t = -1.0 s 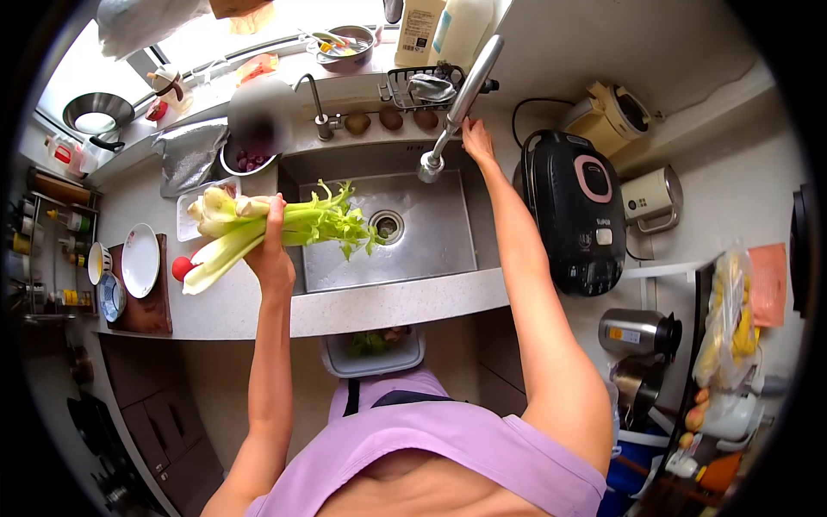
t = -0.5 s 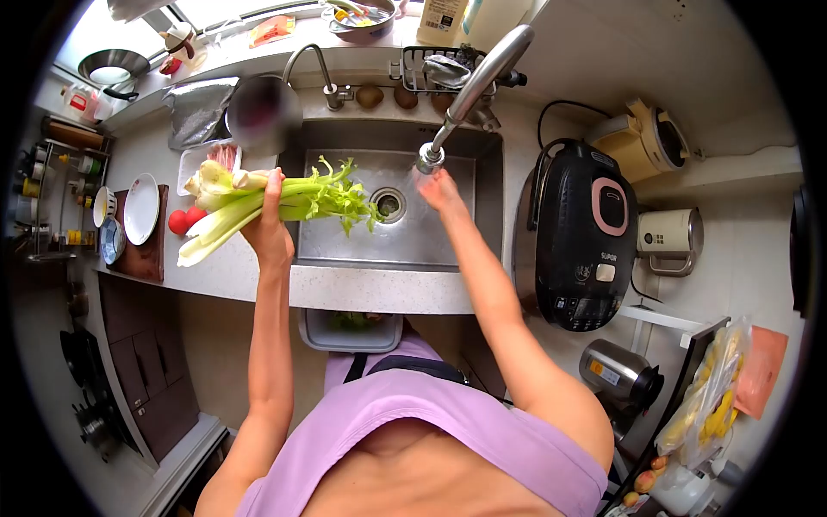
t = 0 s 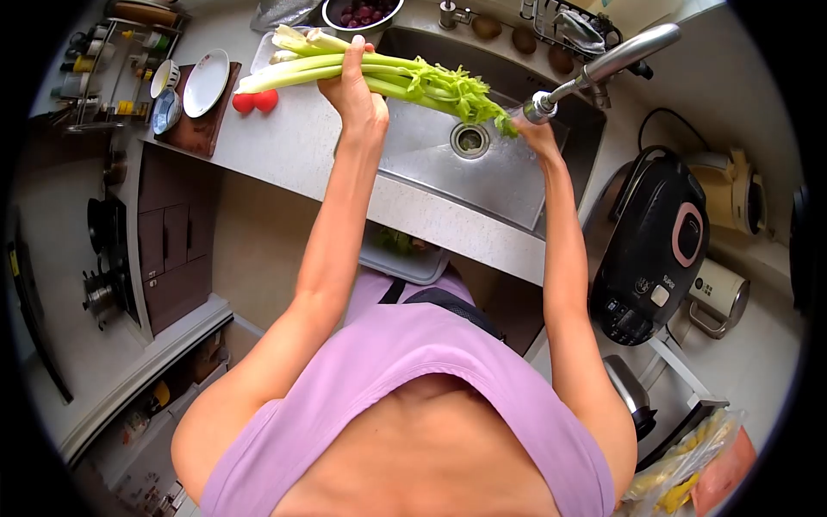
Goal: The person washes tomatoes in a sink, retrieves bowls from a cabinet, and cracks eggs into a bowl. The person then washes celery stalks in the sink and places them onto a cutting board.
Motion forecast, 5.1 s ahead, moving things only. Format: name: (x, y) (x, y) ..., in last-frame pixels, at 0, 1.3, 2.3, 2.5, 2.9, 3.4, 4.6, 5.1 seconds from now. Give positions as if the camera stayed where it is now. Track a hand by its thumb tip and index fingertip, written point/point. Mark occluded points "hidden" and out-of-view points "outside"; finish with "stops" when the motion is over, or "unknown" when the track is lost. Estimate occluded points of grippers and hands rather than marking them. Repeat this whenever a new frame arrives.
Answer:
bunch of celery stalks: (368, 74) (422, 122) (50, 201) (53, 189) (57, 159) (76, 140) (103, 117) (127, 100)
blue patterned bowl: (165, 112) (165, 112) (165, 112) (168, 109) (173, 78) (221, 22) stops
small bowl of cracked eggs: (164, 79) (164, 79) (164, 79) (164, 79) (164, 79) (164, 79) (199, 23) (187, 26)
left hand: (367, 40)/(337, 37) (430, 103)/(396, 68) (51, 184)/(47, 180) (54, 173)/(47, 175) (60, 147)/(53, 152) (83, 126)/(76, 127) (108, 114)/(105, 110) (134, 96)/(133, 83)
right hand: (527, 113)/(538, 108) (503, 167)/(501, 158) (172, 121)/(182, 126) (173, 116)/(187, 109) (188, 76)/(193, 75) (233, 24)/(238, 28) (203, 23)/(212, 22) (230, 65)/(239, 58)

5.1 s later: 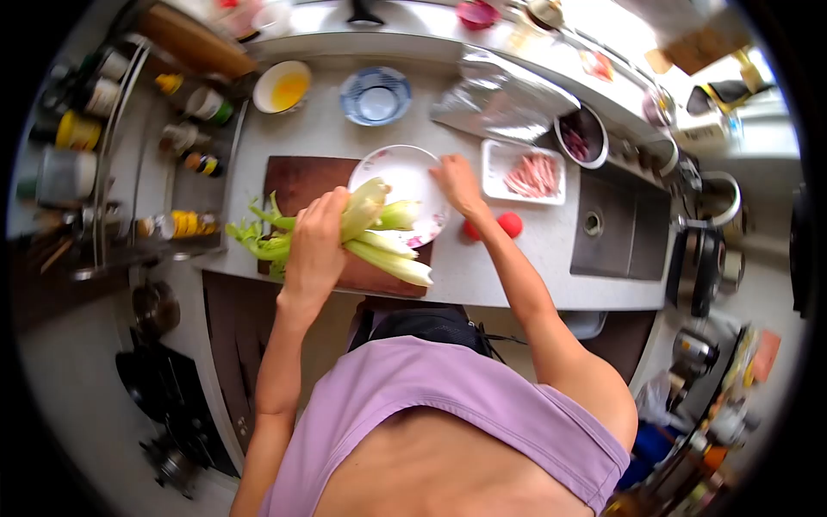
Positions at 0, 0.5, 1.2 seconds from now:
bunch of celery stalks: (329, 235) (371, 223) (348, 219)
white floral dish: (399, 195) (513, 239) (551, 257)
left hand: (343, 227)/(347, 201) (390, 218)/(394, 202) (388, 214)/(396, 190)
right hand: (432, 173)/(440, 163) (556, 243)/(555, 241) (577, 264)/(580, 260)

